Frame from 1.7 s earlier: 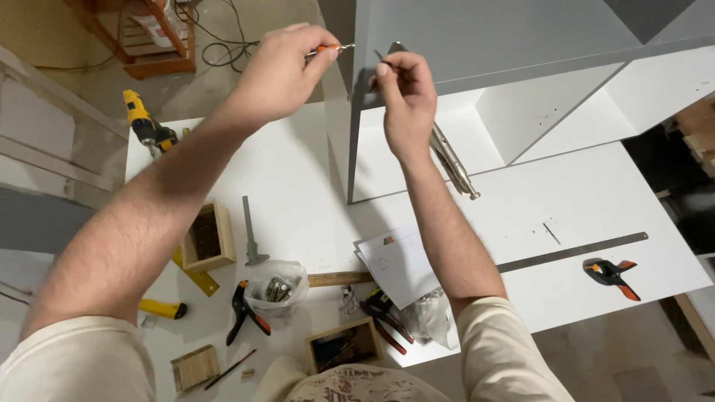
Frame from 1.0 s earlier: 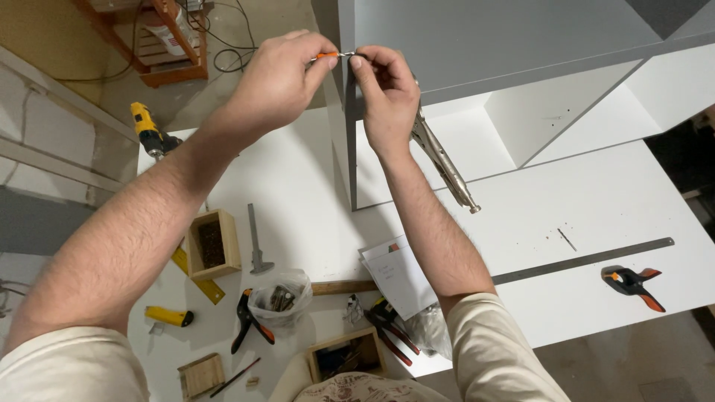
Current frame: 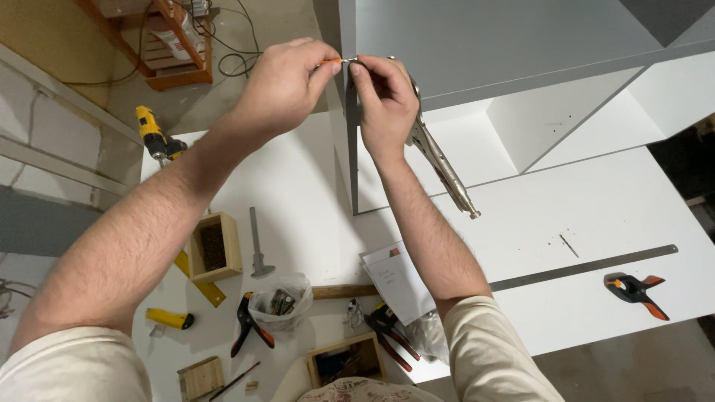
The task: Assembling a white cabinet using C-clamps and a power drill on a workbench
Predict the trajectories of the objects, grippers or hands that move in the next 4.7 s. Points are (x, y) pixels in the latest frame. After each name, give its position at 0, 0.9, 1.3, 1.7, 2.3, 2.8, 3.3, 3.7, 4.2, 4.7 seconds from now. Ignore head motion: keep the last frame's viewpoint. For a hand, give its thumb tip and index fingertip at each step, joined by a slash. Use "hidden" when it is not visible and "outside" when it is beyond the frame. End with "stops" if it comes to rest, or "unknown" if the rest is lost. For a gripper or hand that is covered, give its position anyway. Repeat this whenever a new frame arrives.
drill bit with orange countersink collar: (333, 61) (304, 147) (307, 207) (301, 238) (288, 271) (295, 286) (291, 299) (298, 296) (322, 192) (329, 70)
small metal hex key: (352, 61) (351, 158) (317, 235) (308, 259) (294, 293) (304, 287) (304, 301) (301, 304) (330, 195) (347, 69)
left hand: (333, 63)/(334, 72) (301, 144)/(318, 141) (307, 210)/(323, 197) (300, 243)/(317, 225) (286, 277)/(305, 270) (285, 299)/(304, 288) (292, 299)/(310, 304) (294, 301)/(312, 301) (316, 199)/(326, 193) (333, 68)/(338, 67)
right hand: (357, 69)/(360, 61) (353, 161)/(356, 149) (325, 225)/(327, 217) (311, 253)/(312, 249) (326, 314)/(307, 291) (309, 284)/(305, 282) (312, 291)/(305, 294) (305, 296)/(300, 298) (338, 193)/(331, 188) (355, 70)/(353, 67)

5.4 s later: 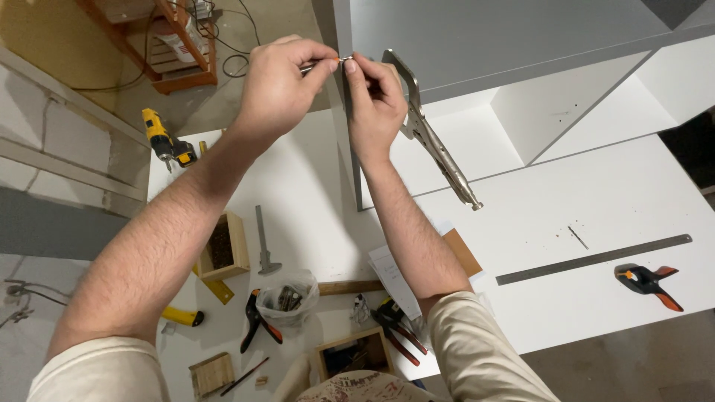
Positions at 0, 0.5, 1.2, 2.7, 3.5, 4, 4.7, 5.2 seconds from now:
drill bit with orange countersink collar: (328, 63) (327, 64) (327, 63) (327, 64) (327, 63) (332, 82) (313, 287) (305, 317)
small metal hex key: (347, 59) (346, 60) (346, 59) (347, 60) (359, 81) (348, 172) (330, 308) (307, 326)
left hand: (333, 60)/(337, 61) (331, 68)/(338, 61) (333, 68)/(336, 61) (332, 65)/(338, 62) (332, 65)/(338, 61) (331, 91)/(335, 81) (307, 292)/(315, 282) (303, 322)/(307, 308)
right hand: (352, 65)/(353, 58) (352, 64)/(353, 60) (353, 64)/(354, 59) (353, 65)/(354, 61) (366, 90)/(376, 79) (330, 172)/(320, 166) (341, 316)/(333, 303) (312, 315)/(308, 312)

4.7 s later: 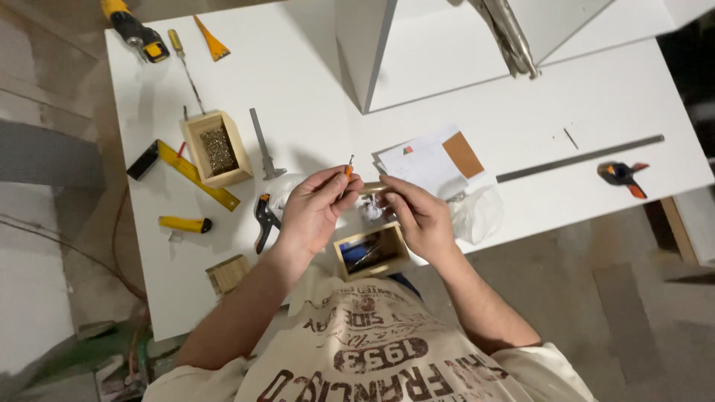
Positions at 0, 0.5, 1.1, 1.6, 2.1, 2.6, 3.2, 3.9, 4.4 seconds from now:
drill bit with orange countersink collar: (347, 175) (351, 198) outside outside outside outside outside outside outside
small metal hex key: (378, 188) (361, 202) outside outside stops
left hand: (343, 179)/(348, 171) (351, 202)/(352, 190) outside outside outside outside outside outside outside
right hand: (389, 195)/(381, 183) (367, 190)/(361, 188) outside outside outside outside outside stops

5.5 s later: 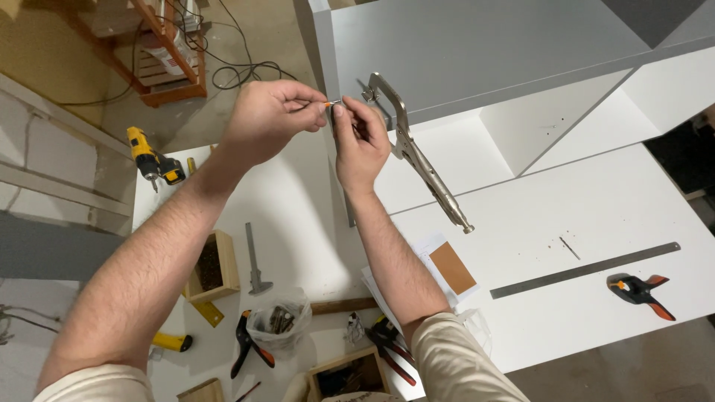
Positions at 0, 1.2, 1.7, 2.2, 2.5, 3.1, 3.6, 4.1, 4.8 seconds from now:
drill bit with orange countersink collar: (324, 104) (324, 105) (324, 104) (324, 104) (324, 105) (324, 106) (325, 105) (310, 199) (304, 361)
small metal hex key: (338, 102) (337, 102) (337, 101) (338, 102) (337, 102) (340, 103) (345, 150) hidden hidden
left hand: (321, 109)/(325, 103) (320, 110)/(324, 104) (320, 109)/(325, 102) (322, 111)/(326, 103) (323, 110)/(326, 104) (323, 111)/(326, 104) (323, 112)/(326, 106) (306, 203)/(308, 196) (300, 368)/(305, 347)
right hand: (339, 106)/(348, 96) (342, 105)/(346, 99) (342, 105)/(346, 99) (343, 104)/(344, 97) (344, 104)/(344, 98) (344, 107)/(350, 99) (356, 164)/(347, 157) (345, 317)/(336, 325) (341, 393)/(338, 373)

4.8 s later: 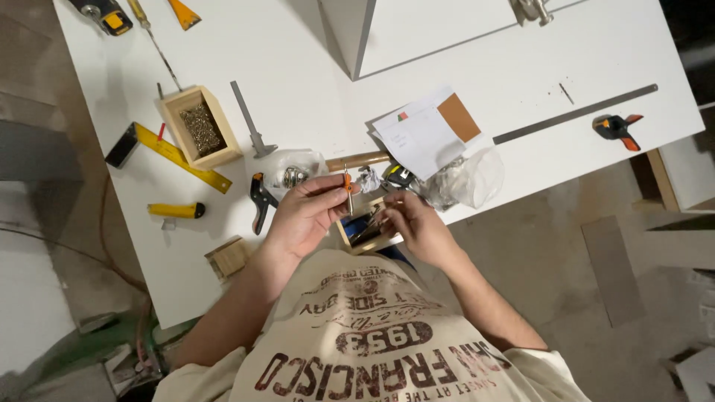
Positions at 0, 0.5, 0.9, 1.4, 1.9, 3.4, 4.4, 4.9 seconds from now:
drill bit with orange countersink collar: (347, 188) (344, 233) (338, 236) (341, 233) (341, 233) (337, 227) (394, 146) (413, 93)
small metal hex key: hidden (351, 248) (337, 248) (340, 243) (343, 245) (352, 227) (406, 149) (418, 102)
left hand: (345, 194)/(346, 175) (339, 241)/(343, 222) (333, 244)/(337, 224) (337, 240)/(340, 221) (339, 243)/(341, 222) (342, 236)/(335, 214) (398, 158)/(396, 132) (410, 106)/(410, 81)
right hand: (384, 213)/(378, 199) (359, 252)/(356, 249) (345, 253)/(343, 252) (345, 249)/(342, 248) (350, 250)/(347, 248) (349, 230)/(356, 214) (406, 153)/(404, 155) (423, 105)/(420, 111)

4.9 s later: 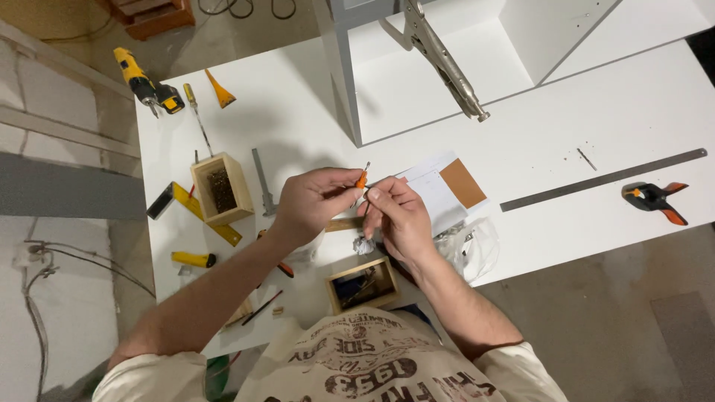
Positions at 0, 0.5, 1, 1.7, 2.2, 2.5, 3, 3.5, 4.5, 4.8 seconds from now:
drill bit with orange countersink collar: (361, 182) (355, 181) (364, 170) (352, 194) (337, 187) (301, 106) outside outside outside outside
small metal hex key: (369, 189) (362, 187) (368, 178) (360, 198) (362, 196) (369, 208) (358, 240) stops
left hand: (357, 193)/(358, 171) (354, 191)/(355, 177) (359, 179)/(362, 168) (351, 202)/(355, 195) (339, 198)/(343, 186) (303, 115)/(306, 97) outside outside outside outside
right hand: (372, 191)/(372, 196) (363, 188)/(363, 196) (369, 181)/(367, 186) (364, 195)/(358, 206) (368, 198)/(368, 202) (376, 209)/(372, 216) (361, 242)/(363, 250) stops

